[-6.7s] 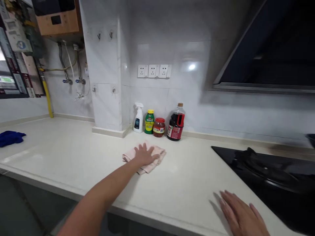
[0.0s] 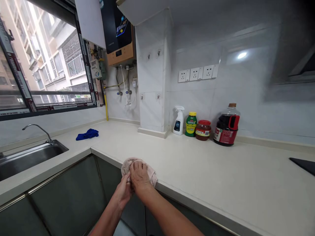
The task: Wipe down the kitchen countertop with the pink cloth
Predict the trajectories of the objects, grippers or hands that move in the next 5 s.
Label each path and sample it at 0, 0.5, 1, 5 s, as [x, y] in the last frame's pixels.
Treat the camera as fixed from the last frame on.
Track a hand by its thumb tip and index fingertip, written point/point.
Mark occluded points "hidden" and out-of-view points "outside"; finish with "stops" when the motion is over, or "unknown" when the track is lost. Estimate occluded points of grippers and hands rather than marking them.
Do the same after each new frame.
pink cloth: [139, 172] [166, 186] outside outside
left hand: [131, 171]/[133, 174] [132, 171]/[129, 168] [159, 162]/[160, 163] [157, 162]/[156, 162]
right hand: [133, 172]/[132, 164] [164, 186]/[157, 176] outside outside

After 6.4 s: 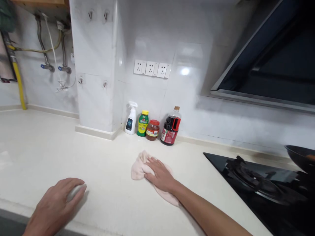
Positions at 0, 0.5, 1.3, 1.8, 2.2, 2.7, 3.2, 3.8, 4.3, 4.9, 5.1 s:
pink cloth: [153, 176] [222, 191] [146, 232] [241, 216] [179, 179] [133, 151] [106, 197] [164, 161] [94, 194] [152, 196] [204, 209]
left hand: [84, 188]/[83, 185] [84, 187]/[83, 185] [81, 189]/[84, 186] [82, 190]/[85, 186] [83, 190]/[84, 185] [78, 189]/[81, 184] [75, 187]/[78, 175] [81, 187]/[83, 181] [61, 182]/[73, 171] [81, 188]/[83, 185] [82, 187]/[84, 185]
right hand: [146, 172]/[145, 163] [214, 183]/[214, 178] outside/[136, 212] [226, 214]/[226, 203] unknown

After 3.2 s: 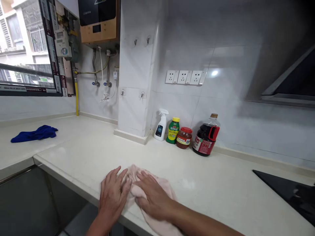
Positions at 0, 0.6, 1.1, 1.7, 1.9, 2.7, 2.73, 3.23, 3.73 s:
pink cloth: [152, 197] [202, 171] [140, 191] [196, 206] outside [145, 230] [144, 225] outside outside
left hand: [128, 182]/[128, 171] [132, 183]/[131, 178] [120, 175]/[124, 167] [133, 183]/[131, 181] [134, 183]/[132, 181] [126, 175]/[132, 174] [127, 175]/[131, 174] [132, 179]/[130, 178] [133, 178]/[130, 176]
right hand: [139, 200]/[133, 184] [190, 165]/[192, 159] [127, 193]/[125, 178] [185, 198]/[179, 185] [250, 222]/[243, 207] outside/[121, 226] outside/[121, 223] outside outside

